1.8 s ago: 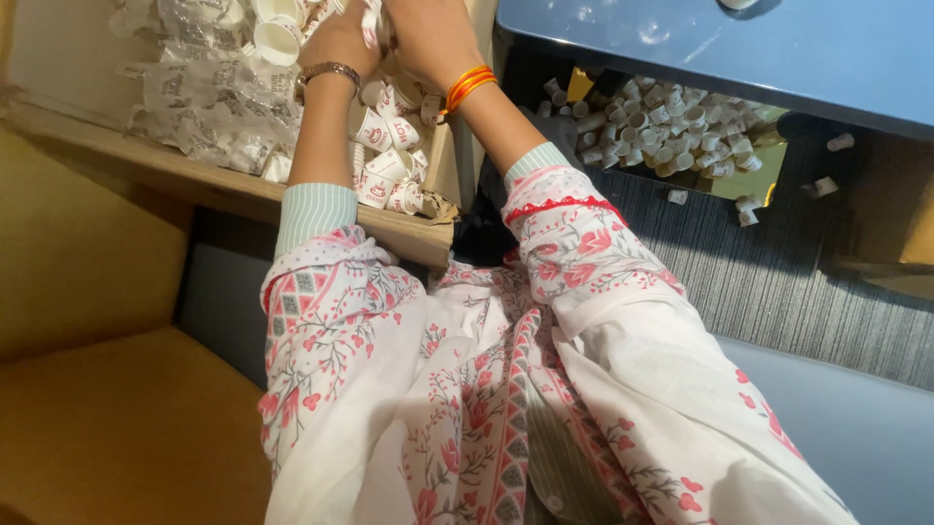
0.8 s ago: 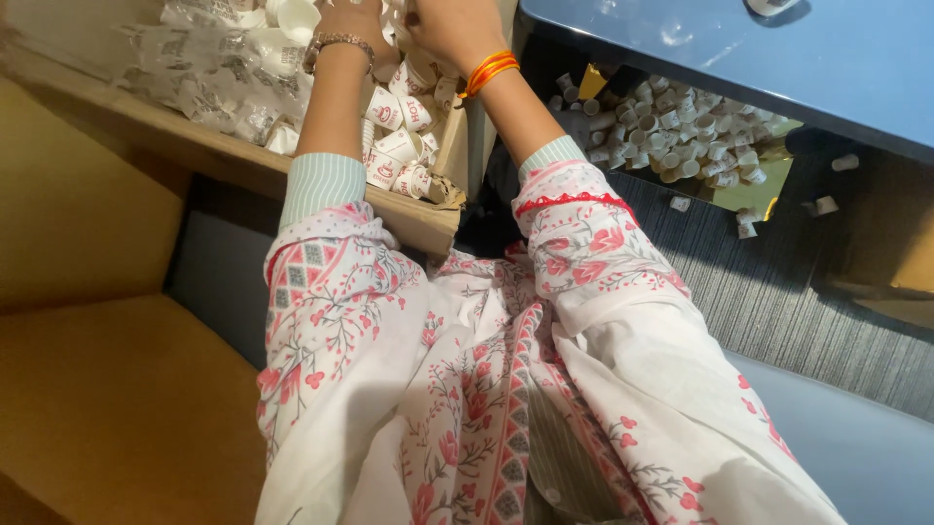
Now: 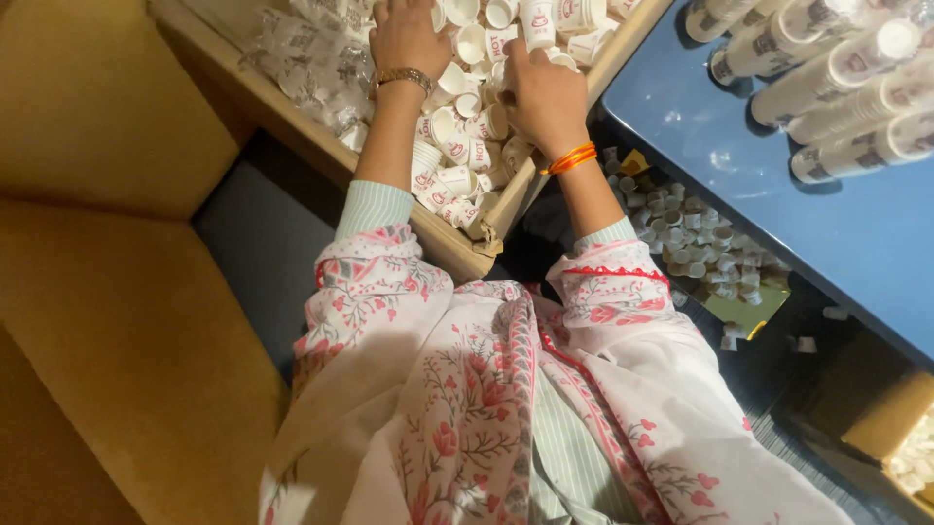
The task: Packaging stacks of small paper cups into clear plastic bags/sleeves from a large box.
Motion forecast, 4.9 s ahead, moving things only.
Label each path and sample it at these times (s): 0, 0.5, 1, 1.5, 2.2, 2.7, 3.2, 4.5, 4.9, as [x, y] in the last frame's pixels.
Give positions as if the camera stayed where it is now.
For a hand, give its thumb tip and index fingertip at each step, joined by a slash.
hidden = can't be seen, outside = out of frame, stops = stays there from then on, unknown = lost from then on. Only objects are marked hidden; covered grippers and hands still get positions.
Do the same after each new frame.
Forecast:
stack of white paper cups: [537, 20] [515, 56] [504, 59] [503, 63] [532, 58] [508, 2] [604, 68] [722, 87] [722, 87]
left hand: [449, 39]/[445, 4] [474, 50]/[479, 34] [479, 30]/[484, 26] [485, 52]/[497, 43] [473, 1]/outside outside [533, 48]/[550, 46] [483, 40]/[485, 43] [457, 120]/[448, 110]
right hand: [502, 98]/[514, 49] [510, 93]/[519, 22] [504, 89]/[510, 16] [509, 94]/[498, 19] [503, 96]/[500, 40] [502, 78]/outside [546, 94]/[594, 44] [494, 64]/[506, 13] [490, 64]/[505, 17]

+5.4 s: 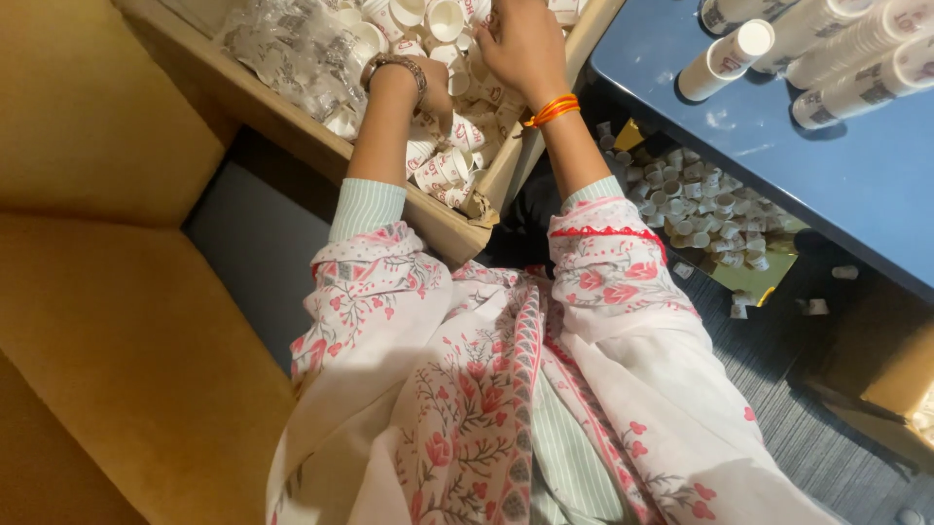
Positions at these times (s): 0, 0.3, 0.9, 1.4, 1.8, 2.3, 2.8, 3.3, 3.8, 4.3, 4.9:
short stack of paper cups: [485, 15] [481, 12] [474, 7] [546, 10] [779, 25] hidden hidden hidden hidden hidden hidden
short stack of paper cups: hidden hidden hidden hidden hidden hidden [479, 82] [477, 41] [603, 32] [794, 40] hidden
left hand: [441, 133]/[428, 111] [437, 84]/[431, 66] outside/[464, 15] outside/[476, 14] [468, 54]/[458, 46] [463, 132]/[471, 96] [470, 78]/[465, 70] [469, 25]/[468, 19] [480, 32]/[473, 22] [464, 144]/[460, 111] outside
right hand: [477, 29]/[498, 7] [489, 7]/outside [472, 42]/outside [531, 26]/outside [754, 30]/outside [636, 10]/outside [479, 112]/[486, 67] [472, 67]/[484, 19] [577, 39]/[627, 4] [760, 55]/[828, 6] [491, 50]/outside

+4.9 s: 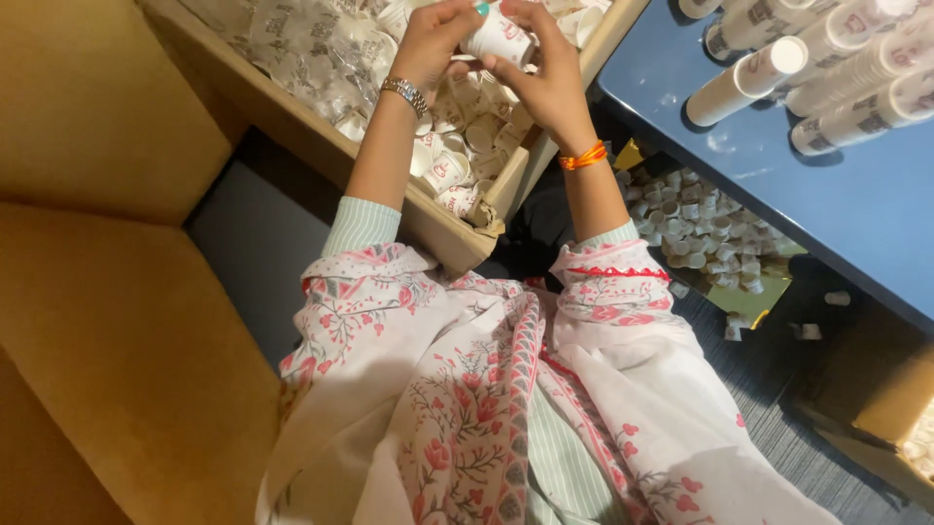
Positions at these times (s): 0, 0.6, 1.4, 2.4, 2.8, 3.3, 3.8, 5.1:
short stack of paper cups: [499, 35] [832, 38] hidden hidden hidden hidden hidden hidden
clear plastic sleeve: hidden hidden hidden [411, 47] [451, 33] [456, 41] [474, 49] [651, 240]
left hand: [477, 7]/[481, 9] [494, 103]/[479, 75] [484, 133]/[478, 120] [400, 60]/[390, 54] [426, 8]/[426, 42] outside/[427, 28] outside/[454, 21] [643, 210]/[655, 184]
right hand: [487, 65]/[502, 11] [787, 58]/[880, 8] [510, 74]/[513, 56] [491, 94]/[489, 87] [465, 97]/[489, 40] [459, 109]/outside [521, 70]/[509, 59] [696, 184]/[656, 194]

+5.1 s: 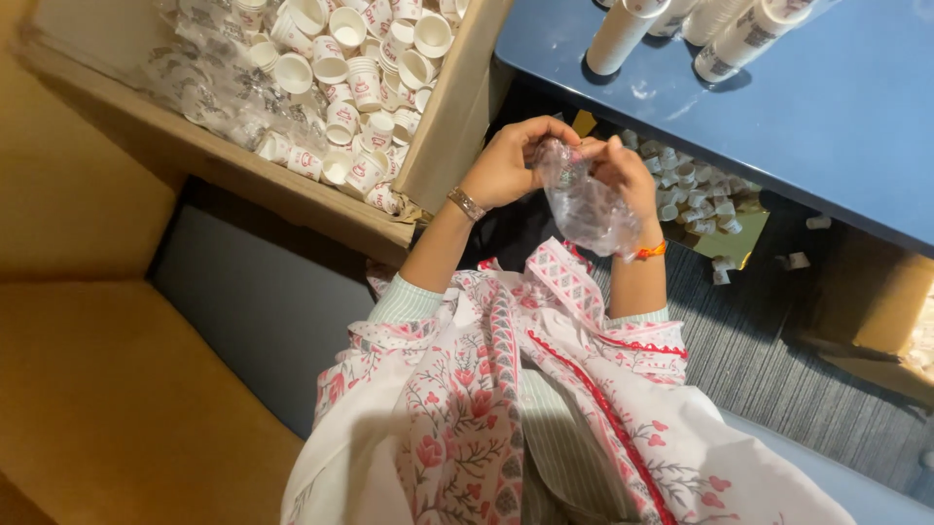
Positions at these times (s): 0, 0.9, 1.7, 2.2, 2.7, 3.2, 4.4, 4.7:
stack of white paper cups: [623, 29] [655, 1] [621, 102] [614, 139] [627, 137] [762, 8] outside outside
clear plastic sleeve: [587, 201] outside [620, 104] [616, 128] [628, 139] [765, 5] outside outside
left hand: [571, 174]/[577, 145] [606, 15]/outside [619, 15]/[627, 18] [614, 42]/[592, 34] [633, 58]/[636, 81] [618, 102]/[622, 86] outside outside
right hand: [615, 136]/[580, 155] [675, 9]/[674, 20] [665, 34]/[664, 37] [635, 61]/[660, 23] [625, 124]/[645, 83] [697, 39]/[757, 17] outside outside

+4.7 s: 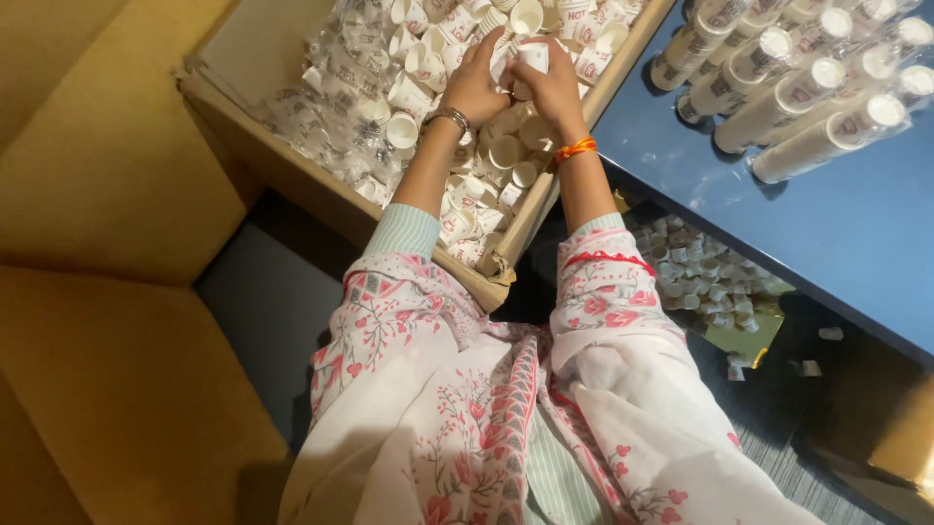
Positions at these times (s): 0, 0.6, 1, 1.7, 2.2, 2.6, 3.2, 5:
stack of white paper cups: [525, 61] [518, 65] [509, 75] [510, 72] [499, 80] [522, 57] [495, 88] [496, 74]
left hand: [503, 98]/[497, 36] [500, 90]/[515, 41] [500, 104]/[488, 24] [463, 60]/[470, 55] [486, 66]/[501, 67] [488, 109]/[476, 93] [486, 52]/[476, 58] [469, 55]/[463, 59]
right hand: [517, 63]/[530, 44] [552, 32]/[549, 54] [496, 80]/[506, 52] [526, 90]/[523, 38] [499, 109]/[491, 33] [501, 79]/[532, 29] [506, 108]/[499, 59] [491, 103]/[502, 57]

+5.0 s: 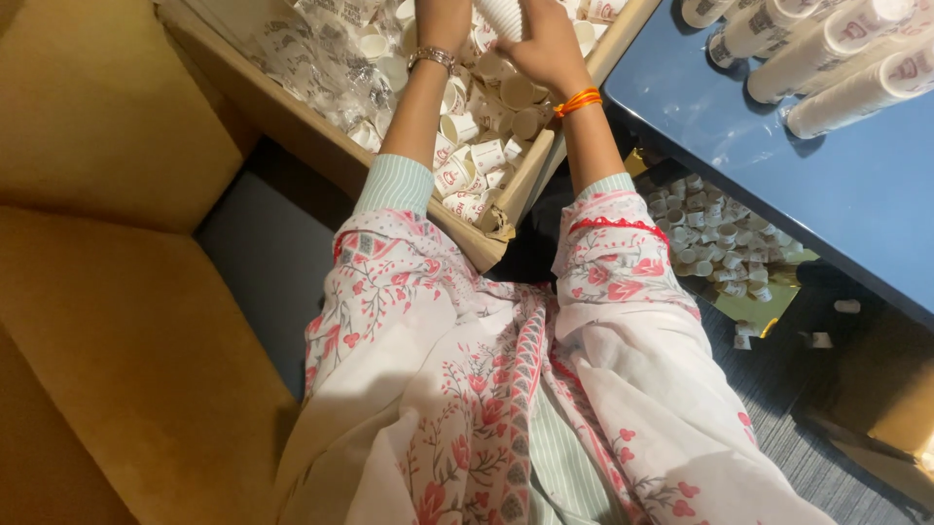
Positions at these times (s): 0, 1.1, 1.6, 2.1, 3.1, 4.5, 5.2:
stack of white paper cups: [501, 15] [507, 15] [494, 21] [491, 22] [720, 58] [701, 66] [701, 66]
short stack of paper cups: hidden hidden hidden hidden hidden [487, 7] outside
right hand: [494, 48]/outside [497, 36]/outside [493, 52]/outside [490, 62]/outside [664, 78]/[717, 63] [486, 37]/outside outside

